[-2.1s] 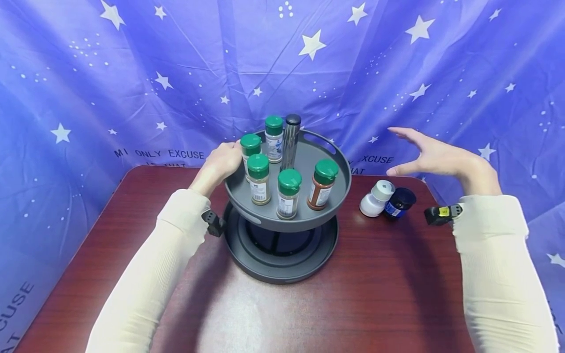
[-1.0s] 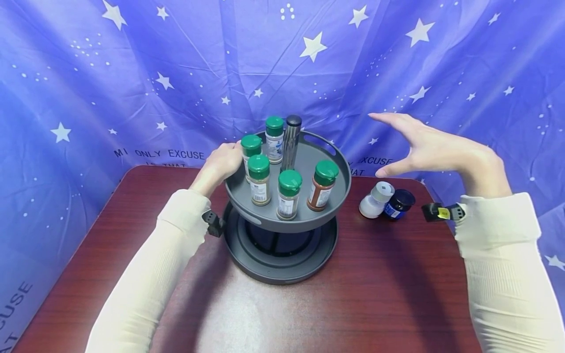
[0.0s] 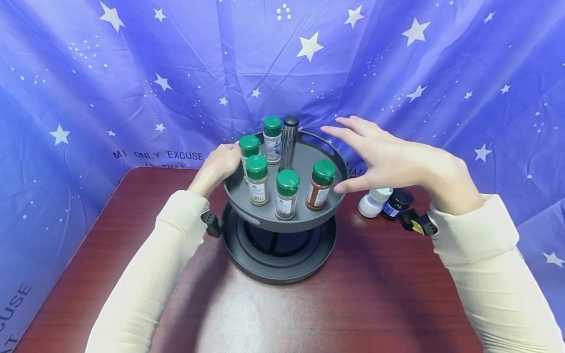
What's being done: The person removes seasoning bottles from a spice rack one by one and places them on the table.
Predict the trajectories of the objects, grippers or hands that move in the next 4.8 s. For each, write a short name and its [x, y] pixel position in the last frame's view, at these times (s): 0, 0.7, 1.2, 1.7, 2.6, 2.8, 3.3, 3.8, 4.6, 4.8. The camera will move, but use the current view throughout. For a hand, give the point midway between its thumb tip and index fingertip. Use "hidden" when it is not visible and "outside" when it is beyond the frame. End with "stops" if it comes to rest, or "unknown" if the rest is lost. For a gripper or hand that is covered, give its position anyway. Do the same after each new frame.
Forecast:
green-capped red spice bottle: [320, 185] [320, 185] [320, 185] [319, 189] [319, 187] [320, 185] [335, 166] [352, 151] [380, 142] [385, 142]
right hand: [336, 158] [311, 175] [308, 183] [319, 188] [321, 188] [322, 186] [338, 162] [354, 148] [384, 137] [386, 136]

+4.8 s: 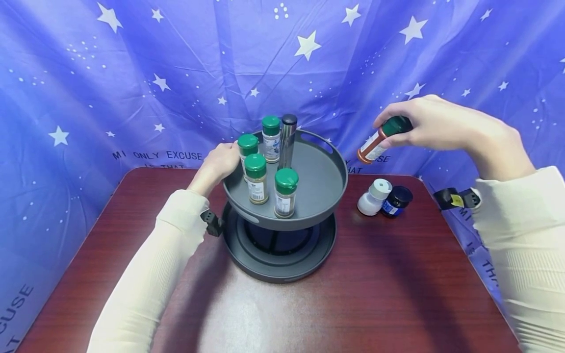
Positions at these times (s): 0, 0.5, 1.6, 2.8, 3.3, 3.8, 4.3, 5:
green-capped red spice bottle: [382, 140] [382, 144] [385, 164] [389, 183] [387, 190] [386, 198] [384, 204] [381, 212]
right hand: [384, 135] [384, 140] [393, 159] [398, 180] [393, 187] [393, 194] unknown

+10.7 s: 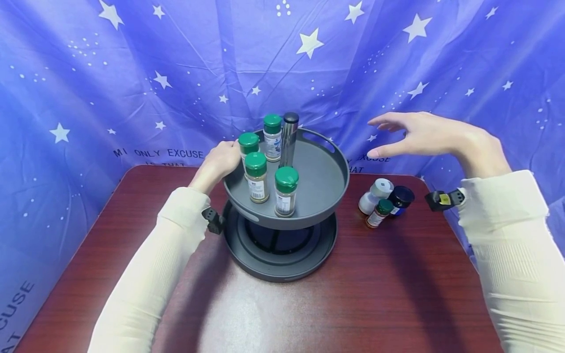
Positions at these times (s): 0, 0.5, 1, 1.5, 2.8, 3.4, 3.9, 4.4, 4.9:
green-capped beige spice bottle: [285, 191] [285, 191] [285, 191] [285, 191] [283, 198] [285, 196] [298, 185] [312, 171] [324, 156]
right hand: [375, 137] [350, 145] [322, 162] [297, 173] [283, 197] [289, 197] [303, 181] [318, 167] [328, 151]

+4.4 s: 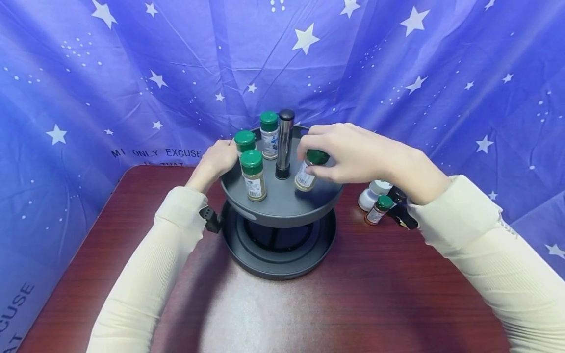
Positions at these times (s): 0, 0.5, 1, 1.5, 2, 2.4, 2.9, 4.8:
green-capped beige spice bottle: [310, 169] [321, 153] [339, 135] [359, 122] [375, 121] [393, 124] [403, 137] [414, 183]
right hand: [315, 165] [324, 148] [340, 131] [360, 120] [380, 116] [400, 119] [410, 131] [425, 178]

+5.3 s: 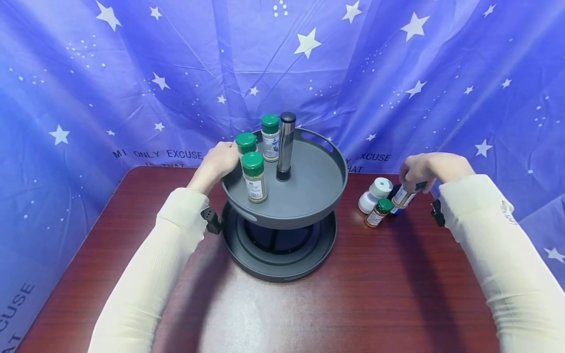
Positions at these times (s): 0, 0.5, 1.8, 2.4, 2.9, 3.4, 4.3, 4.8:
green-capped beige spice bottle: [407, 193] [403, 201] [396, 215] stops
right hand: [416, 187] [414, 197] [405, 215] [402, 214] [404, 212] [402, 210] [407, 171] [398, 151]

